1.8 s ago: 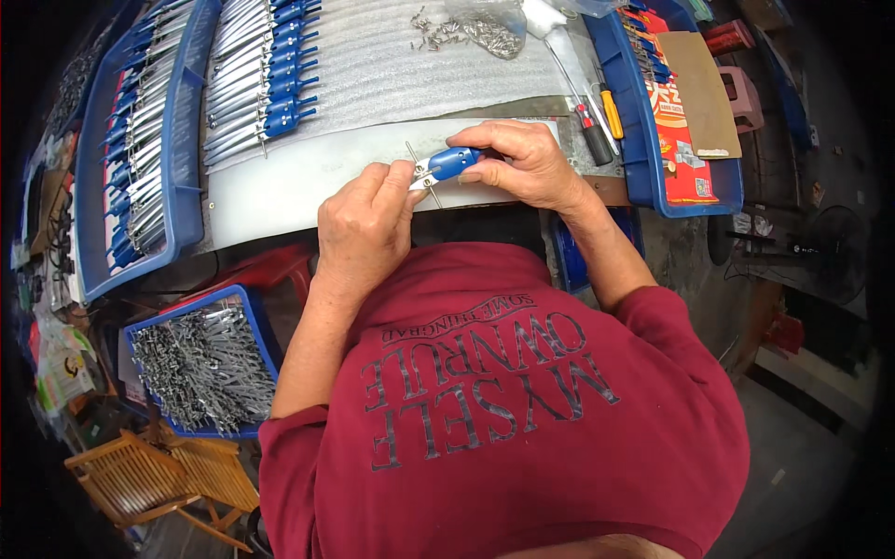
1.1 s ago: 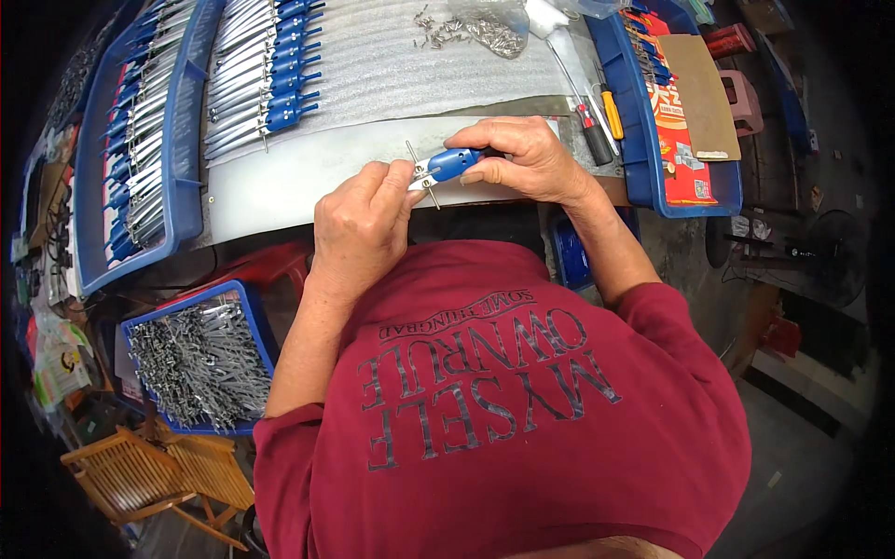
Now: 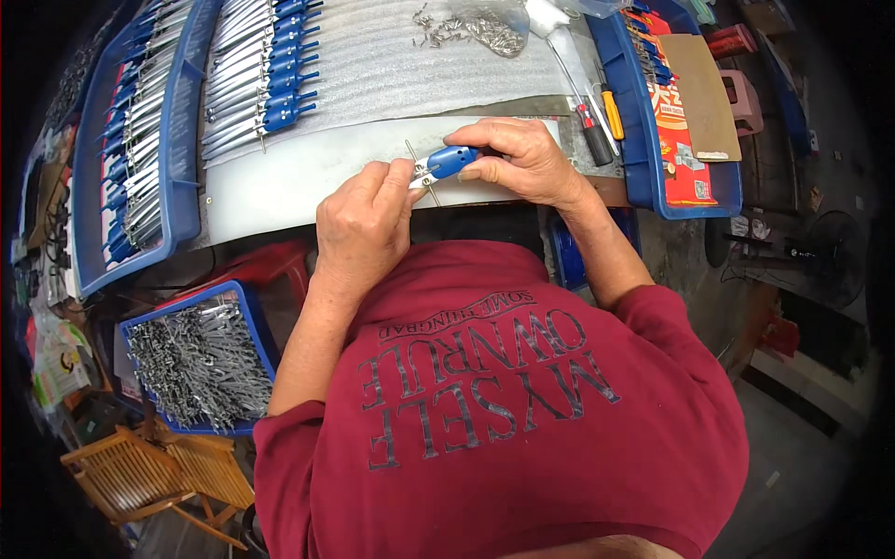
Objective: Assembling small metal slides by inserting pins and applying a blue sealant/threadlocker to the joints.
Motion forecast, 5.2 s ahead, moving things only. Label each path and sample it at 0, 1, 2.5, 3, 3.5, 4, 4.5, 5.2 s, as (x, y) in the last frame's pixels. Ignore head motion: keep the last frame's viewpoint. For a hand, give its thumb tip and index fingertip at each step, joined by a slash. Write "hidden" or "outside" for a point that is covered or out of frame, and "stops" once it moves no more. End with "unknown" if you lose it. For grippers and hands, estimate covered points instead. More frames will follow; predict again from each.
metal compass with blue cap: (432, 168) (420, 149) stops
left hand: (415, 191)/(408, 166) (403, 171)/(396, 149) (406, 166)/(396, 150) (408, 165)/(397, 152) (407, 166)/(398, 155) (406, 167)/(398, 162) (404, 165)/(397, 160) (404, 169)/(401, 150)
right hand: (462, 177)/(449, 141) (491, 107)/(485, 88) (454, 46)/(460, 44) (454, 124)/(463, 122) (456, 129)/(461, 132) (451, 132)/(461, 129) (449, 132)/(465, 127) (447, 44)/(447, 42)

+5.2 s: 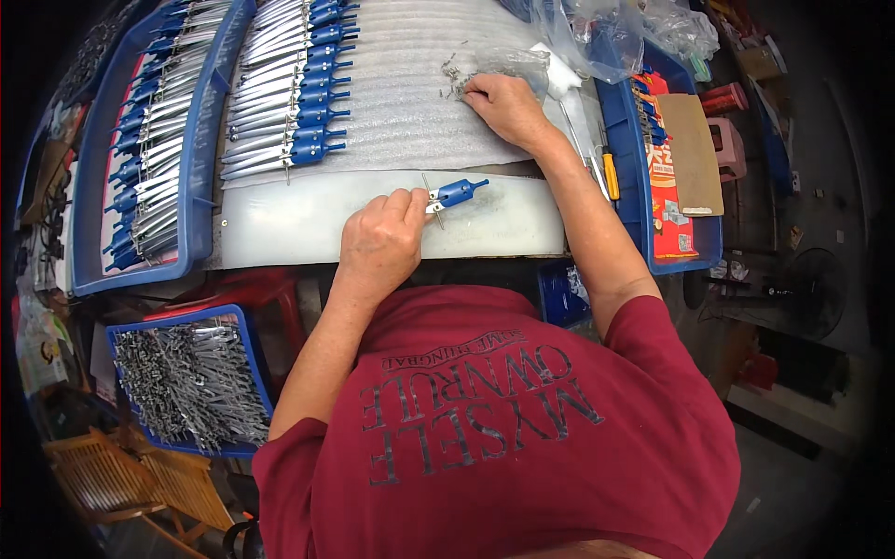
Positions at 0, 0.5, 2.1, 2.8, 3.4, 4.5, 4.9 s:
right hand: (468, 96)/(467, 93) (462, 93)/(463, 90) (471, 189)/(477, 184) (470, 188)/(480, 182) (464, 190)/(462, 187) (471, 196)/(468, 196) (470, 201)/(468, 205)

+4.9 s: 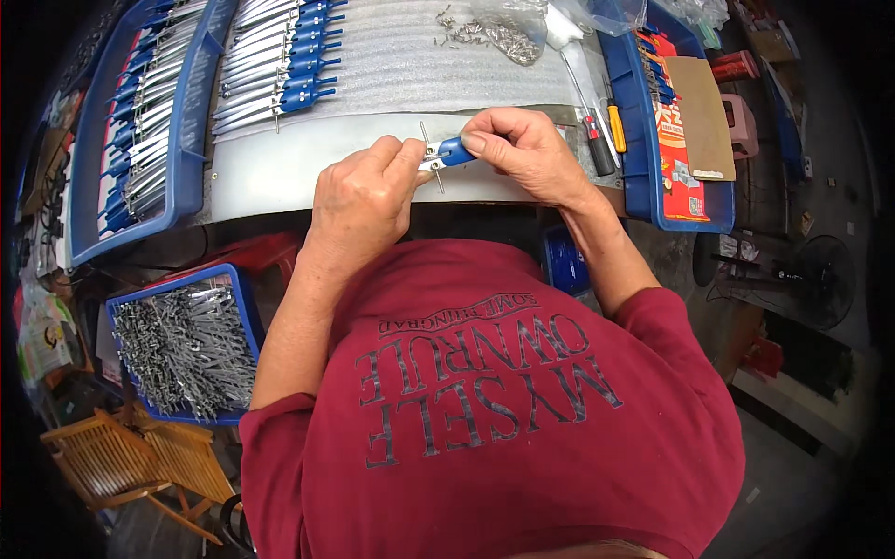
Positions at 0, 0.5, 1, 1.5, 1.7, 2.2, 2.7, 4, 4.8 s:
metal compass with blue cap: (439, 155) (441, 153) (443, 156) (442, 156) (442, 154) (437, 159) (440, 158) (297, 86) (297, 13)
left hand: (420, 173)/(418, 152) (416, 175)/(419, 149) (420, 175)/(423, 149) (418, 176)/(422, 150) (417, 176)/(421, 150) (420, 178)/(415, 159) (414, 180)/(417, 153) (284, 108)/(280, 86) (286, 27)/(288, 11)

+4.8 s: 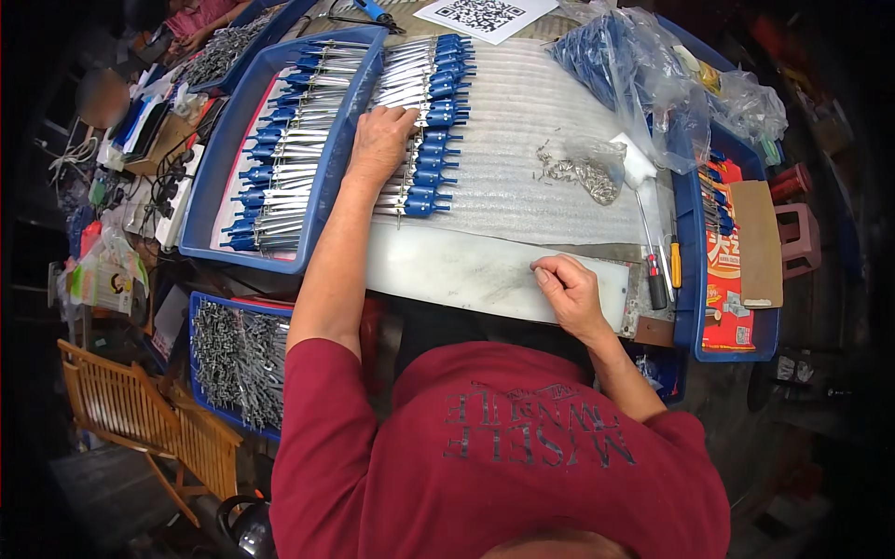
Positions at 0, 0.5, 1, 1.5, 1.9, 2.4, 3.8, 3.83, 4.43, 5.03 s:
bare metal compass legs: hidden hidden hidden hidden hidden hidden (238, 372) (238, 371) (307, 333) (470, 273)
left hand: (413, 129)/(417, 115) (412, 125)/(418, 113) (407, 146)/(409, 139) (305, 321)/(295, 316) (265, 387)/(256, 384) (230, 377)/(229, 376) (230, 384)/(232, 382) (229, 383)/(231, 382) (277, 340)/(287, 328) (449, 256)/(460, 251)

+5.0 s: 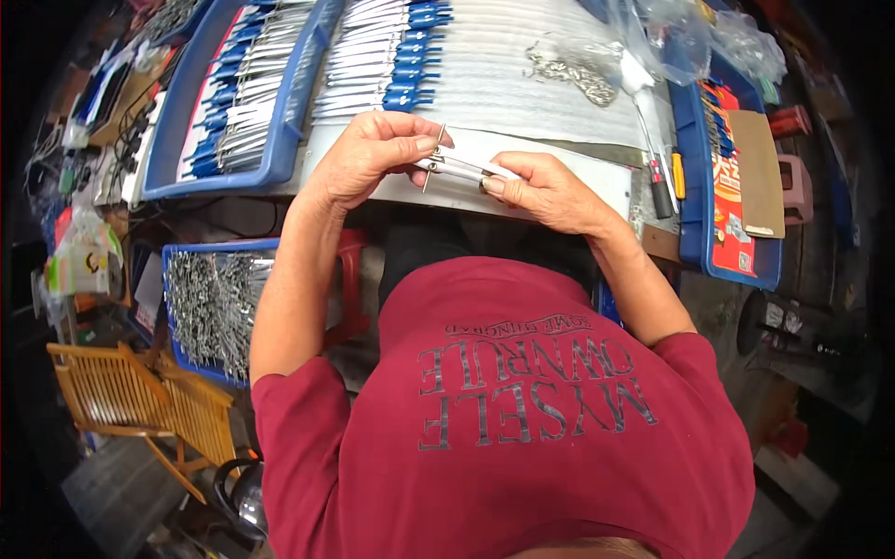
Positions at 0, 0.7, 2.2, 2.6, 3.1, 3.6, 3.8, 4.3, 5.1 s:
bare metal compass legs: (459, 166) (489, 143) (511, 174) (509, 163) (501, 168) (504, 176) (505, 179) (505, 179) (505, 167)
left hand: (435, 144)/(446, 144) (479, 145)/(481, 130) (509, 169)/(515, 160) (504, 160)/(518, 156) (504, 166)/(514, 165) (511, 174)/(517, 180) (511, 177)/(517, 187) (511, 178)/(516, 188) (510, 176)/(500, 156)
right hand: (486, 186)/(494, 197) (515, 169)/(495, 186) (527, 154)/(517, 158) (533, 148)/(521, 150) (524, 155)/(515, 152) (518, 161)/(517, 162) (517, 164)/(516, 165) (519, 163)/(524, 176) (523, 148)/(525, 172)

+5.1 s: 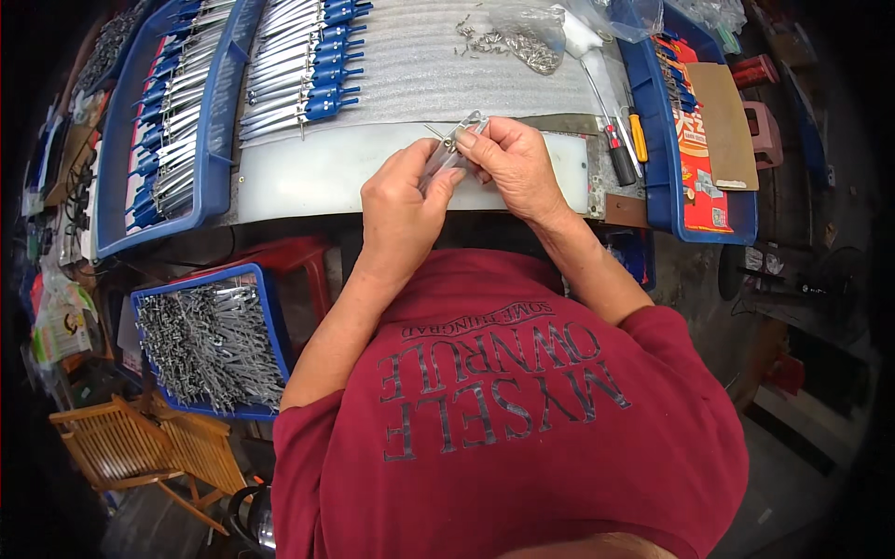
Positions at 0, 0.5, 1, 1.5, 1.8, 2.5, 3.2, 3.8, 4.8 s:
bare metal compass legs: (443, 158) (444, 149) (448, 149) (450, 148) (452, 150) (451, 151) (456, 153) (467, 171) (454, 163)
left hand: (450, 167)/(436, 147) (442, 169)/(435, 147) (445, 171)/(438, 150) (448, 171)/(439, 149) (449, 173)/(440, 150) (448, 171)/(439, 149) (450, 173)/(438, 159) (456, 185)/(448, 174) (443, 183)/(436, 161)
right hand: (460, 135)/(467, 159) (455, 145)/(453, 156) (457, 149)/(453, 155) (458, 150)/(453, 152) (459, 155)/(457, 154) (461, 152)/(454, 154) (470, 153)/(467, 157) (465, 159)/(467, 160) (503, 116)/(483, 144)

